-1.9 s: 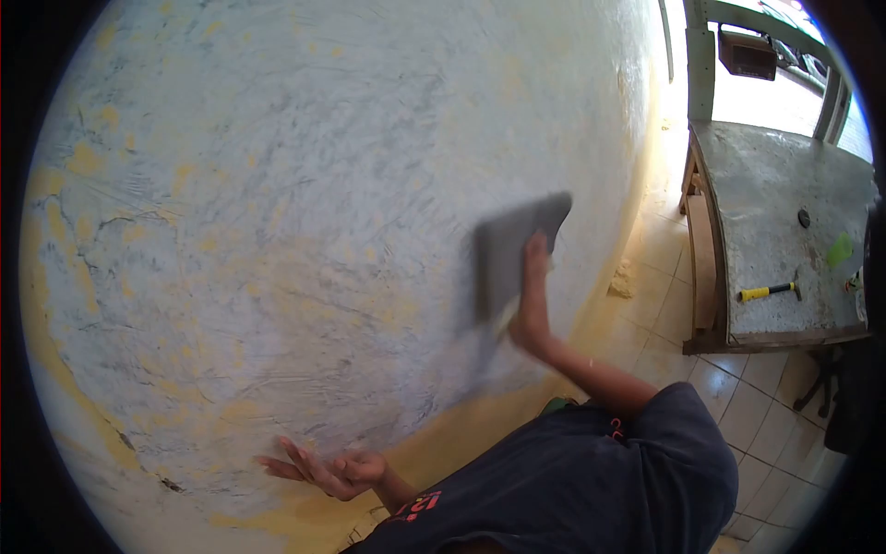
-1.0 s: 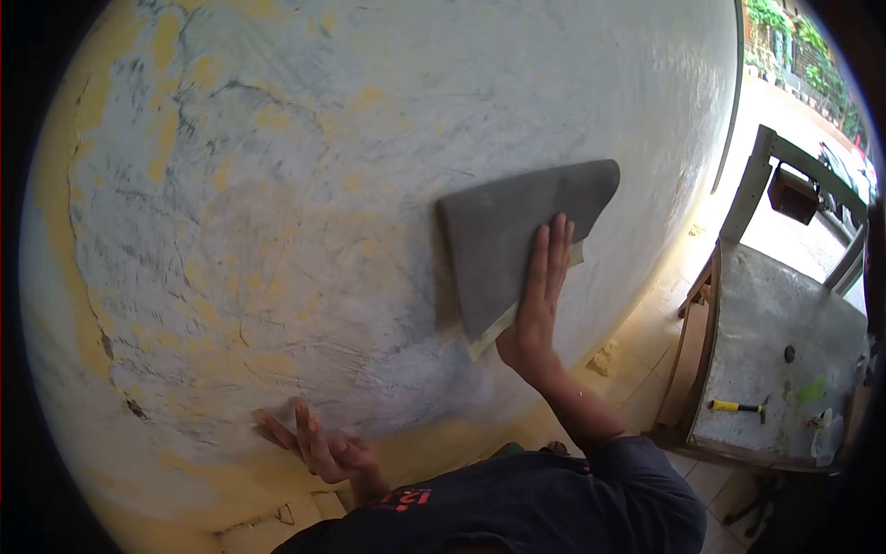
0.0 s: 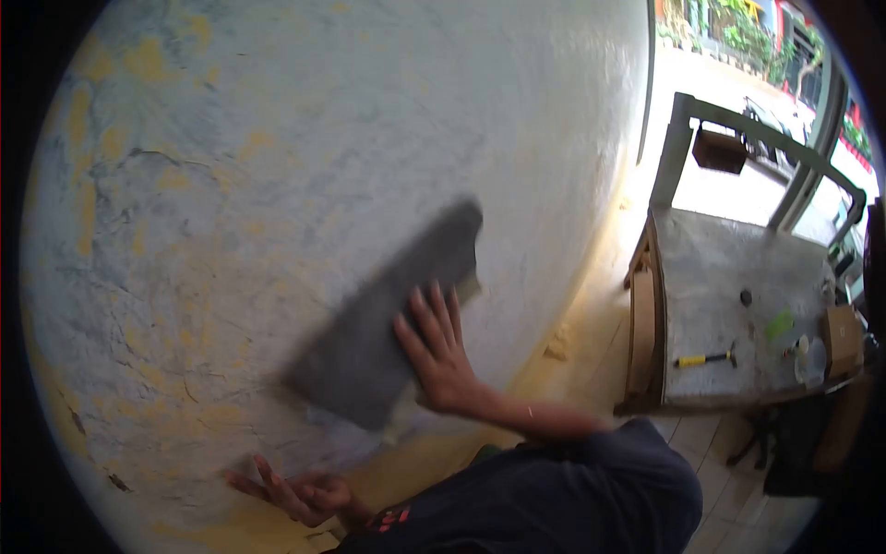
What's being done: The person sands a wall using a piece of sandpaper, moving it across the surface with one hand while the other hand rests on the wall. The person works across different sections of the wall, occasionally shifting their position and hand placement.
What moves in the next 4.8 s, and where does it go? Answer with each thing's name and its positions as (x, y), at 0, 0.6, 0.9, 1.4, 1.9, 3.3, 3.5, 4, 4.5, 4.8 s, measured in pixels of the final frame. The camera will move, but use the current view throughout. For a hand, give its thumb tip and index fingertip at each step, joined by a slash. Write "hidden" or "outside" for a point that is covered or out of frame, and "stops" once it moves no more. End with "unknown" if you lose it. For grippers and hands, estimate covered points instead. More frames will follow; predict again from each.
folded gray sandpaper sheet: (392, 321) (324, 250) (384, 340) (332, 359) (234, 350) (241, 351) (344, 439) (312, 426) (302, 407) (351, 439)
left hand: (300, 493)/(264, 471) (304, 481)/(272, 456) (305, 478)/(277, 449) (334, 486)/(283, 467) (313, 488)/(245, 494) unknown
right hand: (413, 367)/(395, 322) (366, 316)/(352, 245) (402, 376)/(389, 320) (350, 412)/(337, 359) (272, 428)/(266, 355) (316, 422)/(253, 377) (370, 452)/(330, 427) (343, 453)/(299, 422) (347, 450)/(296, 420) (380, 462)/(339, 439)

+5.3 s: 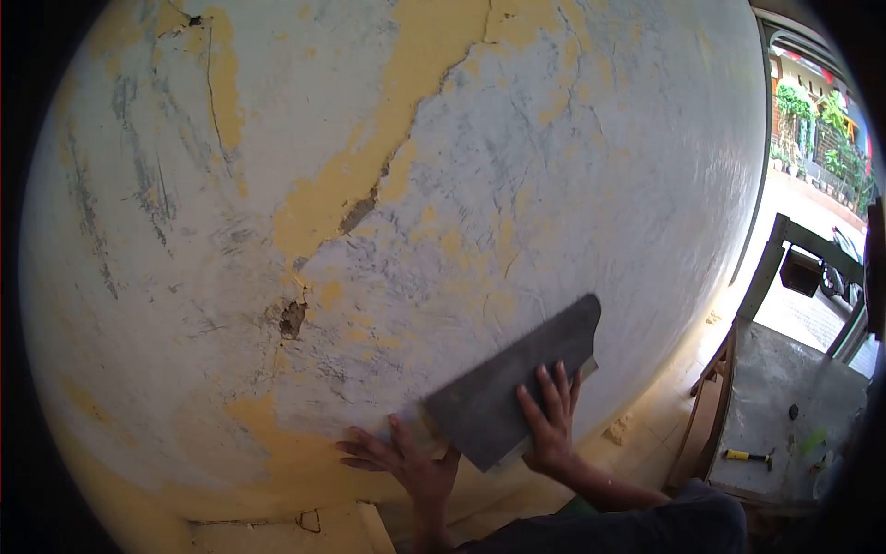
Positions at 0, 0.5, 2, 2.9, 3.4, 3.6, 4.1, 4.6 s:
folded gray sandpaper sheet: (516, 382) (534, 358) (625, 217) (651, 219) (667, 183) (647, 285) (651, 264) (646, 241)
left hand: (458, 430)/(387, 412) (460, 425)/(390, 408) (508, 412)/(446, 412) (539, 365)/(490, 346) stops
right hand: (515, 412)/(522, 369) (538, 390)/(543, 340) (628, 283)/(641, 223) (652, 265)/(664, 221) (665, 231)/(678, 189) (646, 303)/(654, 268) (646, 283)/(659, 242) (645, 273)/(653, 233)

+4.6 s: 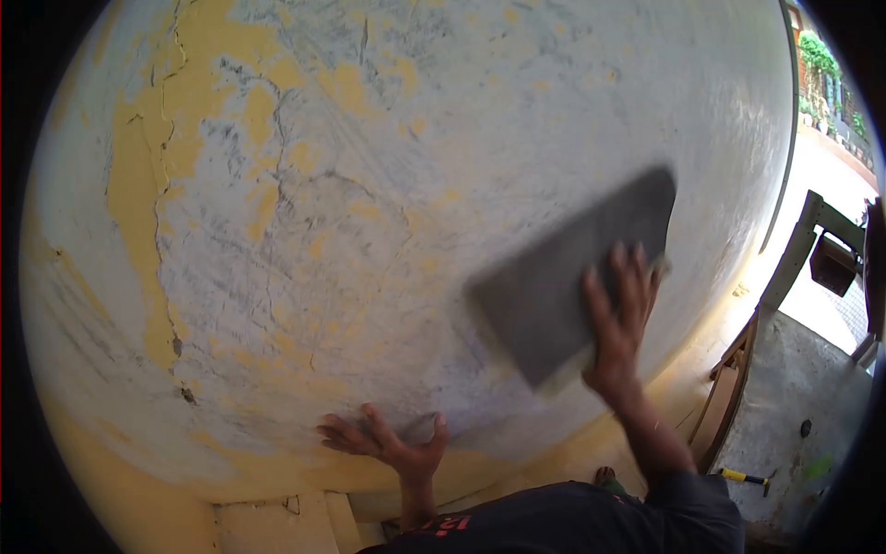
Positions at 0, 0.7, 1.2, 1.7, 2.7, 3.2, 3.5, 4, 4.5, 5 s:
folded gray sandpaper sheet: (570, 281) (542, 250) (568, 300) (612, 311) (661, 268) (669, 227) (671, 284) (667, 292) (679, 259) (692, 199)
left hand: (440, 416)/(362, 405) (436, 416)/(358, 403) (438, 414)/(356, 403) (435, 427)/(351, 407) (554, 363)/(487, 339) unknown
right hand: (567, 324)/(578, 274) (558, 301)/(555, 247) (577, 324)/(564, 284) (613, 333)/(608, 306) (662, 298)/(665, 266) (672, 265)/(680, 231) (665, 300)/(672, 273) (660, 303)/(670, 275) (671, 275)/(684, 240) (696, 230)/(700, 192)

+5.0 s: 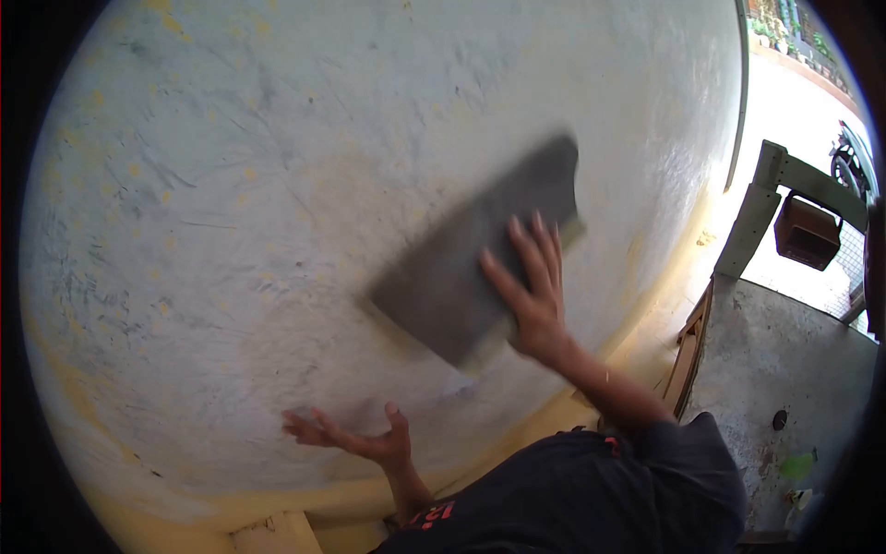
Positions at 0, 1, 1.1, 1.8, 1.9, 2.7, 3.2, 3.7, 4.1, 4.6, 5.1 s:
folded gray sandpaper sheet: (478, 259) (318, 194) (332, 223) (402, 381) (323, 345) (403, 412) (438, 419) (450, 415) (458, 411) (448, 416) (417, 412)
left hand: (385, 404)/(306, 410) (384, 390)/(310, 392) (381, 397)/(306, 398) (361, 453)/(285, 454) (359, 450)/(284, 451) unknown
right hand: (502, 292)/(478, 254) (357, 248)/(338, 164) (380, 289)/(350, 225) (409, 407)/(394, 383) (349, 386)/(327, 350) (409, 423)/(390, 406) (444, 432)/(425, 420) (451, 428)/(439, 417) (459, 424)/(446, 412) (451, 428)/(433, 418) (423, 430)/(404, 412)

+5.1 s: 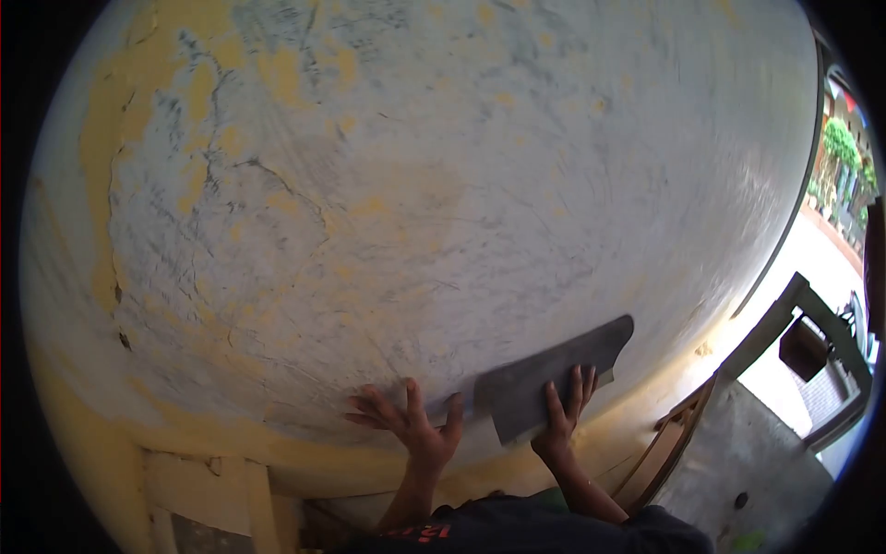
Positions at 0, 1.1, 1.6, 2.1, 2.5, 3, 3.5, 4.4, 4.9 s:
folded gray sandpaper sheet: (551, 377) (543, 213) (566, 242) (579, 282) (592, 109) (567, 136) outside (717, 11) (752, 29)
left hand: (456, 400)/(401, 380) (466, 404)/(419, 379) stops
right hand: (539, 400)/(547, 372) (537, 317)/(550, 244) (541, 323)/(552, 271) (559, 341)/(565, 290) (598, 229)/(595, 114) (601, 213)/(569, 74) (617, 84)/outside (728, 96)/(724, 12) (759, 102)/(758, 32)

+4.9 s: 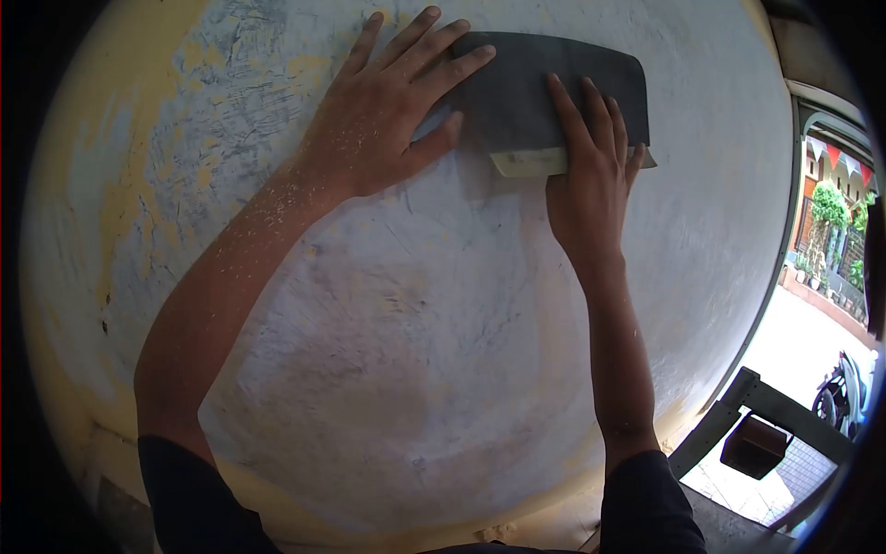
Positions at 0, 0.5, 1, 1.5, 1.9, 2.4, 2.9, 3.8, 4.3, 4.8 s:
folded gray sandpaper sheet: (551, 102) (580, 174) (589, 306) (575, 347) (587, 346) (595, 347) (622, 302) (662, 282) (662, 285) (626, 337)
left hand: (453, 113)/(492, 55) (452, 115)/(483, 60) (466, 122)/(485, 63) (463, 121)/(481, 64) (459, 126)/(473, 59) (454, 122)/(473, 60) (461, 123)/(472, 57) (462, 124)/(476, 57) (496, 391)/(504, 325) (450, 413)/(417, 374)
right hand: (577, 192)/(554, 103) (600, 242)/(589, 171) (595, 336)/(593, 290) (575, 370)/(575, 333) (587, 367)/(589, 331) (595, 368)/(600, 336) (617, 343)/(625, 306) (651, 324)/(666, 283) (646, 336)/(665, 292) (609, 372)/(628, 340)

